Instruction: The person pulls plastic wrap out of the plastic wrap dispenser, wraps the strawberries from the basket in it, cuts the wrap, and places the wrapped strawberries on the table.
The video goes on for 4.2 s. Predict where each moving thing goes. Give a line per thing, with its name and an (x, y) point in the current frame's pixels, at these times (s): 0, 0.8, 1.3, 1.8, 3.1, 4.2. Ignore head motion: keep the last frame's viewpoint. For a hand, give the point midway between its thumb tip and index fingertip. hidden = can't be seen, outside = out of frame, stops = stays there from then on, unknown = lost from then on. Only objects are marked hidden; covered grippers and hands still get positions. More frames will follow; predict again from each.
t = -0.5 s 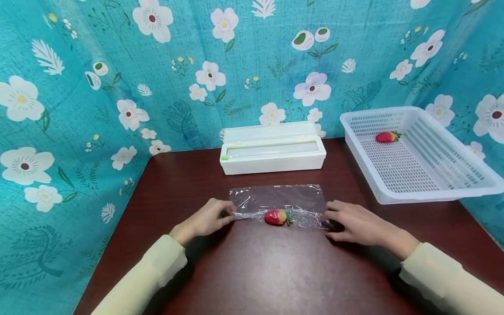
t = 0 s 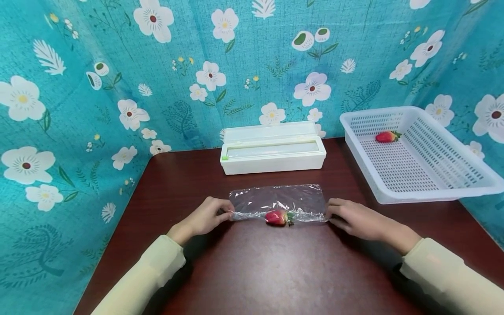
red strawberry: (277, 218) (275, 211) (275, 209) (275, 208) (274, 207) (272, 203)
left hand: (238, 216) (236, 213) (237, 212) (250, 213) (239, 219) (237, 204)
right hand: (333, 222) (333, 207) (328, 206) (314, 203) (326, 214) (327, 203)

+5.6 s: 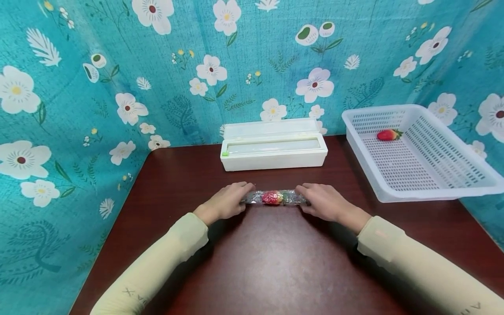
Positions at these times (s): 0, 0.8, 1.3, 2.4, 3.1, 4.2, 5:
left hand: (255, 198) (248, 204) (248, 208) (242, 208) (261, 195) (273, 196) (279, 191)
right hand: (304, 202) (312, 206) (308, 206) (313, 205) (281, 203) (282, 199) (284, 198)

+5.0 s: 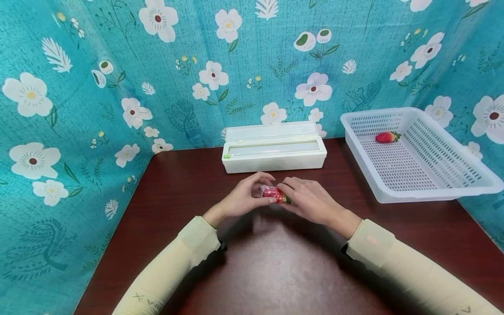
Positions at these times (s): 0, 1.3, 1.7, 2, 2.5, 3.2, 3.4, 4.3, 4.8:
red strawberry: (275, 195) (282, 199) (283, 203) (283, 204) (282, 202) (281, 198) (282, 200) (287, 204) (288, 205)
clear plastic wrap sheet: (274, 194) (282, 199) (282, 203) (283, 204) (283, 202) (285, 198) (283, 200) (288, 204) (288, 205)
left hand: (279, 191) (281, 198) (284, 204) (284, 205) (281, 203) (281, 199) (282, 202) (286, 206) (288, 206)
right hand: (283, 198) (285, 204) (286, 208) (286, 209) (290, 203) (303, 202) (306, 207) (292, 209) (290, 203)

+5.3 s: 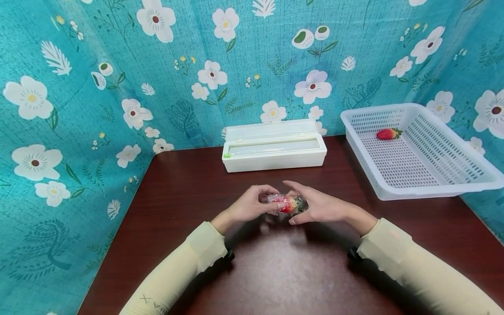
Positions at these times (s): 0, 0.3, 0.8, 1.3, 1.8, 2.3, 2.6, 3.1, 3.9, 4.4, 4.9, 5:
red strawberry: (287, 205) (288, 204) (283, 201) (285, 203) (282, 203) (281, 201) (281, 203) (283, 203) (283, 195) (281, 192) (243, 187) (230, 185)
clear plastic wrap sheet: (287, 205) (287, 204) (281, 200) (282, 202) (279, 202) (278, 200) (278, 202) (280, 201) (283, 195) (281, 190) (244, 185) (231, 183)
left hand: (285, 201) (285, 202) (282, 202) (284, 203) (284, 203) (283, 201) (283, 203) (281, 198) (284, 192) (285, 197) (248, 189) (236, 187)

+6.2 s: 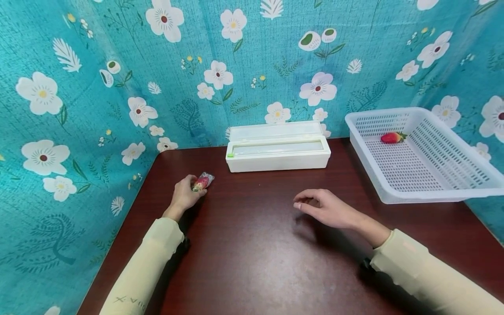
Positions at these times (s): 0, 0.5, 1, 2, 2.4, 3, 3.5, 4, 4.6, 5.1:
left hand: (204, 184) (215, 173) (252, 160) (263, 156) (259, 153) (254, 152) (250, 151) (248, 149) (247, 151) (245, 154)
right hand: (299, 205) (303, 190) (309, 155) (316, 145) (316, 148) (316, 146) (317, 146) (321, 146) (327, 149) (330, 148)

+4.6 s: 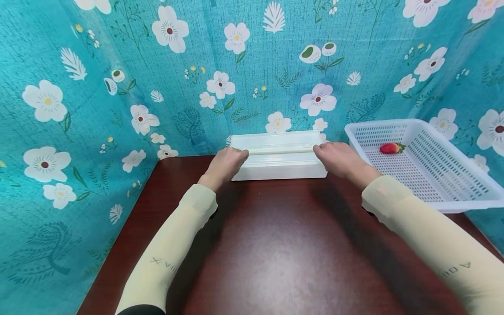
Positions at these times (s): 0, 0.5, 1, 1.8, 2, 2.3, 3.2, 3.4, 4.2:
clear plastic wrap sheet: (280, 155) (281, 156) (282, 156) (283, 155) (284, 154) (282, 153) (283, 173) (283, 176) (284, 188)
left hand: (249, 159) (246, 161) (246, 163) (244, 168) (243, 168) (243, 170) (243, 194) (243, 199) (238, 216)
right hand: (327, 157) (331, 156) (334, 157) (335, 157) (336, 151) (339, 149) (351, 181) (352, 184) (365, 215)

